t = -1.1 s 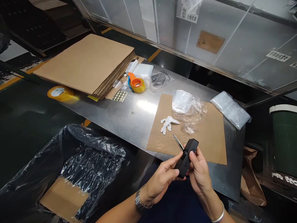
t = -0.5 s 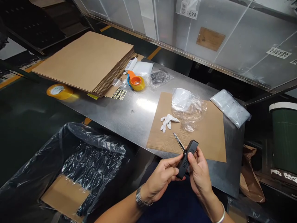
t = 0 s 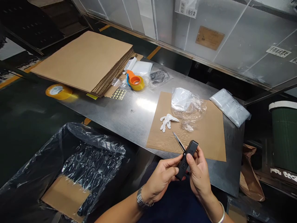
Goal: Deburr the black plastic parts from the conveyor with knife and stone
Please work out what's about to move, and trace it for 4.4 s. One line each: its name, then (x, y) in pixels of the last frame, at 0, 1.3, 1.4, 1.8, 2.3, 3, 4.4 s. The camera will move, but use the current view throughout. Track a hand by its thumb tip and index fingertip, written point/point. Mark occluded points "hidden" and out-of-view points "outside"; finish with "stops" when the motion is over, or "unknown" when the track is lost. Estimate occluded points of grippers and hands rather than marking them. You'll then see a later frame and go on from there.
black plastic part: (187, 160) (180, 147) (176, 143) (168, 139) (168, 136) (169, 127) (171, 140)
small clear plastic bag: hidden hidden hidden (184, 102) (185, 102) (176, 132) (156, 130)
left hand: (182, 170)/(188, 155) (182, 161)/(180, 148) (177, 152)/(176, 145) (167, 143)/(165, 141) (163, 137)/(162, 134) (176, 126)/(178, 126) (156, 134)/(158, 134)
right hand: (188, 154)/(192, 144) (181, 143)/(186, 137) (178, 139)/(183, 133) (184, 104)/(185, 103) (185, 102)/(186, 100) (184, 128)/(181, 126) (173, 145)/(173, 146)

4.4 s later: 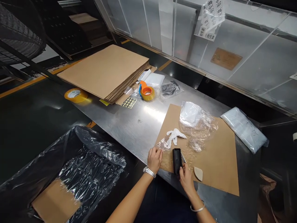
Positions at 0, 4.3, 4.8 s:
right hand: (179, 167)/(178, 167) outside outside

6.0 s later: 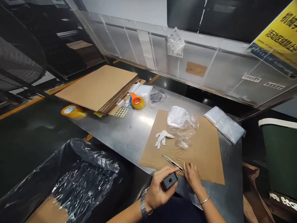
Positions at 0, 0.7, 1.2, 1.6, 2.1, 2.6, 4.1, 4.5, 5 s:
black plastic part: (169, 181) (170, 201) (155, 192) (155, 205) (155, 203) (156, 194) (153, 210) (155, 210) (152, 181)
beige deburring stone: (186, 167) (165, 205) (170, 195) (175, 184) (169, 200) (172, 205) hidden (193, 165) (193, 165)
left hand: (176, 185)/(180, 171) (176, 205)/(175, 207) (159, 160)/(164, 171) (169, 169)/(176, 175) (165, 173)/(177, 176) (161, 161)/(170, 164) (168, 176)/(177, 177) (169, 175)/(180, 187) (157, 157)/(165, 155)
right hand: (186, 169)/(183, 163) (174, 214)/(162, 194) (172, 211)/(170, 191) (178, 194)/(173, 176) (174, 209)/(165, 189) (175, 220)/(165, 199) (187, 167)/(184, 163) (179, 181)/(176, 182) (174, 192)/(173, 199)

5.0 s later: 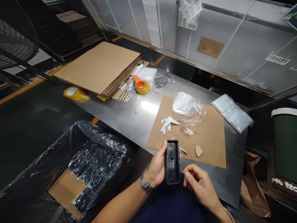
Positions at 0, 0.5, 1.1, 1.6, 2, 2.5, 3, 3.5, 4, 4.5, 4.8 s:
black plastic part: (173, 162) (169, 155) (157, 149) (159, 147) (158, 147) (157, 148) (156, 149) (156, 149) (155, 150) (149, 150) (147, 151)
metal utility knife: (181, 150) (177, 146) (185, 176) (173, 178) (170, 176) (169, 178) (168, 179) (167, 179) (166, 178) (169, 174) (165, 174)
left hand: (168, 141)/(176, 140) (160, 138)/(172, 139) (143, 134)/(155, 129) (144, 133)/(156, 127) (144, 133)/(156, 127) (143, 135)/(155, 128) (141, 136)/(154, 129) (141, 137)/(152, 130) (138, 140)/(150, 130) (127, 146)/(141, 133) (123, 149)/(138, 134)
right hand: (185, 173)/(183, 178) (177, 147)/(178, 144) (185, 172)/(180, 178) (174, 178)/(171, 191) (172, 178)/(172, 192) (170, 179)/(172, 195) (169, 181)/(171, 196) (168, 181)/(171, 197) (167, 180)/(169, 196) (175, 180)/(173, 175) (174, 183)/(171, 172)

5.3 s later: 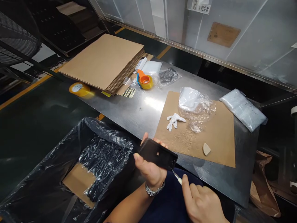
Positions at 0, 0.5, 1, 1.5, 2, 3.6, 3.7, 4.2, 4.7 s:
black plastic part: (158, 154) (164, 152) (167, 154) (167, 155) (167, 155) (171, 158) stops
metal utility knife: (181, 181) (194, 171) (189, 179) (189, 179) (189, 179) (190, 179) (190, 178) (190, 178) (203, 197)
left hand: (134, 153)/(147, 136) (147, 139)/(158, 131) (153, 137)/(165, 132) (152, 138)/(165, 132) (153, 137)/(166, 132) (163, 135)/(174, 135) stops
right hand: (193, 190)/(184, 176) (198, 177)/(194, 169) (194, 185)/(189, 169) (196, 186)/(190, 171) (196, 186)/(190, 170) (196, 180)/(199, 188) (197, 180)/(199, 186) (195, 180)/(197, 186) (190, 176)/(188, 191)

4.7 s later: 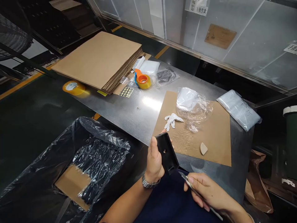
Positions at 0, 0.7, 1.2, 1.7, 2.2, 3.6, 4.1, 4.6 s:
black plastic part: (170, 156) (170, 156) (168, 156) (170, 157) (171, 161) (176, 163) (174, 162) (178, 165)
metal utility knife: (200, 196) (189, 179) (190, 147) (189, 150) stops
right hand: (187, 175)/(184, 190) (182, 177)/(179, 179) (186, 145)/(187, 147) (179, 172)/(182, 174) (185, 178)/(182, 177) (187, 182)/(191, 187) (184, 178)/(192, 187) (173, 187)/(179, 188)

